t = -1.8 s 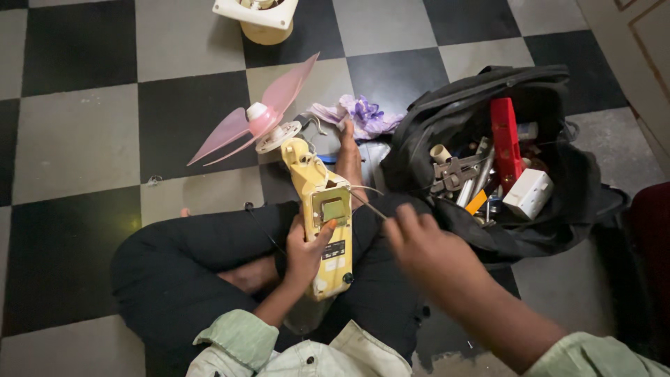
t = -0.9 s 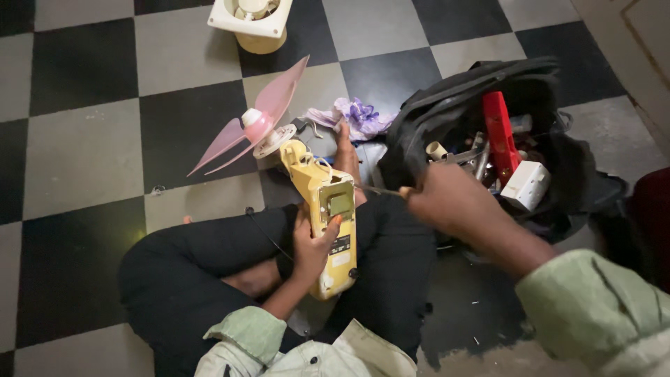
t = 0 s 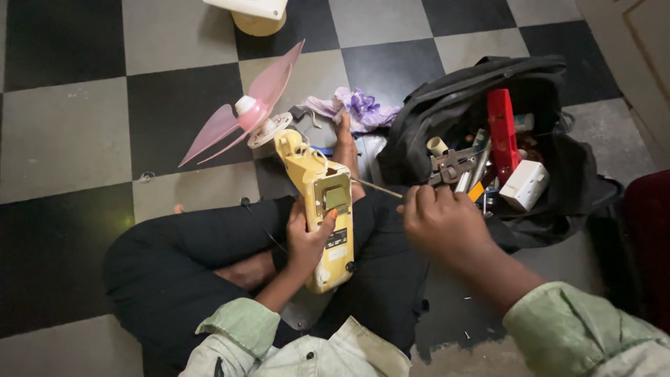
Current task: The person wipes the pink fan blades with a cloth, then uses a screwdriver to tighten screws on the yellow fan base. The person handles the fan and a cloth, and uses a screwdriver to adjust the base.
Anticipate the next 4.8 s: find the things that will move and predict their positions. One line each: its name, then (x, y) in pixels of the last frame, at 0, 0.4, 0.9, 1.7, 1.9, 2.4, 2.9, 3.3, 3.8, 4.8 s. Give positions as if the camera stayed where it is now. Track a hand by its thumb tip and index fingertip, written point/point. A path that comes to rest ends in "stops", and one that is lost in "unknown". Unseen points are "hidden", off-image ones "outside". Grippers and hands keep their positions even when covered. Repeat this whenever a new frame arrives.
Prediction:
green-handled screwdriver: (403, 197) (394, 185) (395, 198) (405, 195) (396, 188) (401, 203) (400, 192) (397, 195) (398, 190) (403, 199)
right hand: (406, 202)/(423, 190) (392, 188)/(414, 182) (423, 218)/(412, 195) (421, 214)/(411, 189) (419, 201)/(404, 177) (408, 211)/(423, 212) (427, 216)/(411, 191) (416, 204)/(419, 193) (404, 190)/(420, 193) (400, 191)/(418, 205)

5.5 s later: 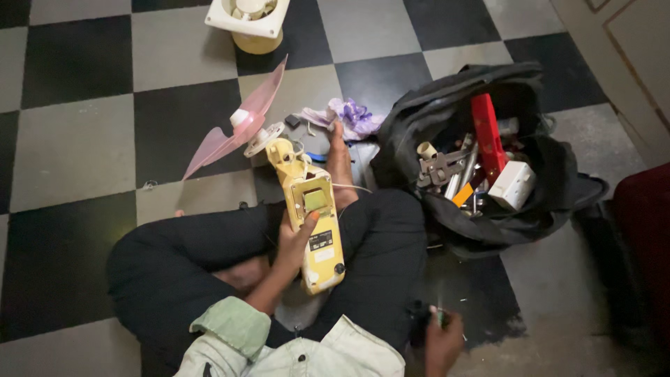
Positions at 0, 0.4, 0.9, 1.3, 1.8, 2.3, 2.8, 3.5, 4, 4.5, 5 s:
yellow fan with pink blades: (301, 182) (298, 180) (287, 176) (288, 176) (298, 177) (298, 177) (298, 177) (300, 179) stops
green-handled screwdriver: (439, 310) (420, 314) stops
small metal screw: hidden hidden hidden (453, 326) (442, 320) (426, 320) (456, 314) (324, 209) (302, 216) stops
left hand: (315, 217)/(309, 204) (305, 214)/(304, 204) (294, 211)/(293, 203) (293, 211)/(291, 202) (295, 219)/(296, 196) (290, 223)/(296, 198) (298, 221)/(297, 200) (299, 227)/(296, 201) (296, 236)/(296, 199) stops
right hand: (434, 311)/(444, 315) (439, 316)/(443, 317) (466, 328)/(473, 319) (451, 333)/(456, 332) (442, 328)/(445, 319) (429, 322)/(433, 317) (457, 316)/(462, 317) (329, 216)/(329, 209) (308, 226)/(306, 216) (309, 227)/(304, 213) (301, 216)/(309, 212)

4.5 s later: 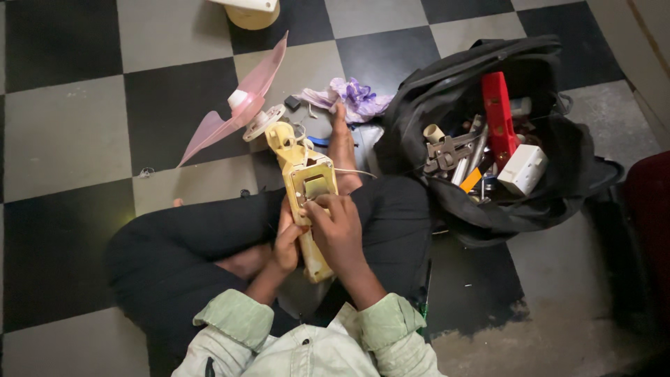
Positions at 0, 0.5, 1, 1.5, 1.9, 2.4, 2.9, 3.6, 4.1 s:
green-handled screwdriver: (426, 296) (426, 296) (426, 296) (426, 296) (426, 296) (437, 300) (424, 292) (350, 255) (347, 254)
left hand: (301, 226)/(298, 188) (301, 228)/(298, 188) (286, 197)/(298, 193) (293, 197)/(297, 194) (293, 196)/(298, 193) stops
right hand: (312, 217)/(307, 203) (304, 206)/(312, 202) (308, 213)/(311, 206) (319, 212)/(321, 203) (444, 261)/(446, 261) (433, 305)/(445, 299) (427, 315)/(431, 296) (354, 278)/(351, 255) (351, 278)/(349, 255)

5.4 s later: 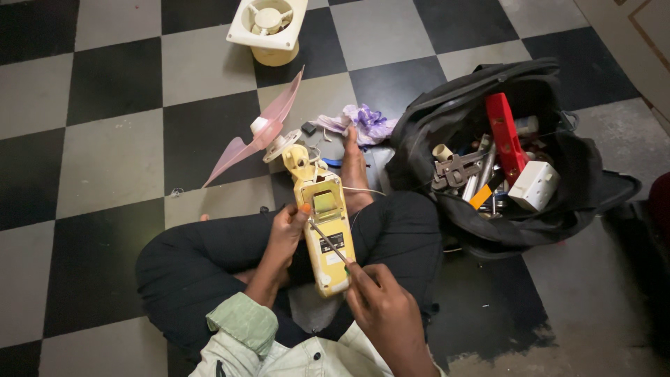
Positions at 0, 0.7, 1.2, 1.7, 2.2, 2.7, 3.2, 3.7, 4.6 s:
green-handled screwdriver: (348, 264) (334, 253) (325, 244) (329, 256) (333, 259) (320, 250) (327, 257) (330, 261) (327, 247)
right hand: (350, 289)/(351, 264) (343, 280)/(341, 250) (339, 275)/(330, 257) (342, 284)/(336, 265) (354, 284)/(354, 267) (341, 262)/(345, 258) (352, 282)/(350, 260) (355, 284)/(352, 277) (361, 264)/(349, 239)

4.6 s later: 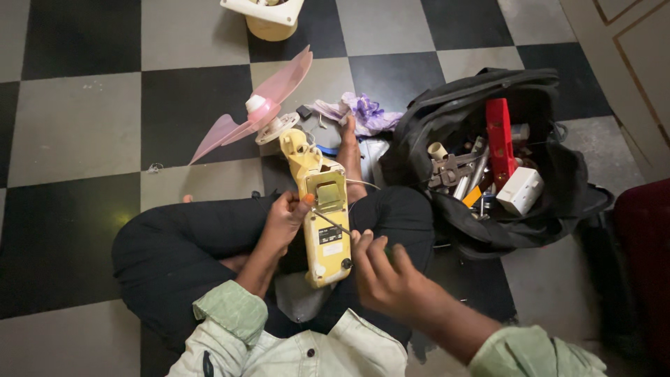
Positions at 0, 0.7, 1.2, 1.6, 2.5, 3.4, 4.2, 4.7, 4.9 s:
green-handled screwdriver: (356, 237) (359, 244) (359, 245) (365, 250) (366, 250) (368, 246) (370, 249) (366, 247) (362, 246)
left hand: (308, 199)/(308, 200) (311, 204)/(311, 196) (311, 204)/(312, 198) (317, 204)/(317, 197) stops
right hand: (371, 255)/(362, 230) (360, 258)/(371, 250) (373, 268)/(369, 249) (364, 254)/(375, 258) (366, 255)/(378, 248) (372, 255)/(377, 239) (372, 258)/(382, 253) (386, 276)/(374, 249) (380, 268)/(369, 244)

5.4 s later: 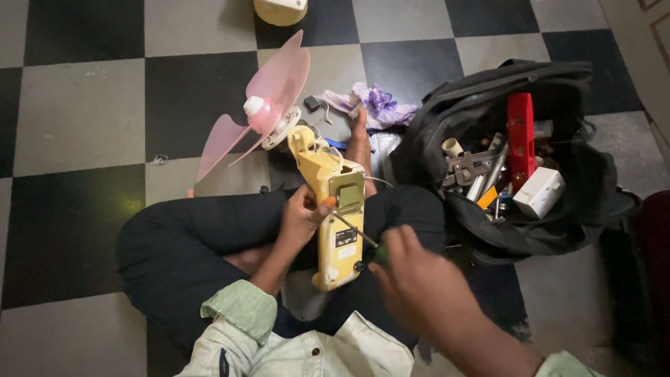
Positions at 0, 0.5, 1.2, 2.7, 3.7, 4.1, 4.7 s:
yellow fan with pink blades: (329, 175) (328, 176) (329, 176) (330, 172) (316, 167) (320, 169) (320, 146)
green-handled screwdriver: (378, 248) (383, 246) (387, 247) (430, 259) (485, 331) stops
small metal screw: hidden hidden hidden hidden (479, 303) (465, 299) (454, 272)
left hand: (332, 203)/(324, 199) (331, 204)/(324, 199) (332, 204)/(326, 199) (333, 199)/(320, 202) (305, 188)/(304, 180) (311, 193)/(311, 178) (304, 206)/(319, 189)
right hand: (382, 270)/(392, 255) (384, 262)/(397, 255) (401, 263)/(396, 246) (439, 273)/(446, 277) (483, 305)/(487, 301) (466, 303)/(470, 299) (454, 277)/(457, 268)

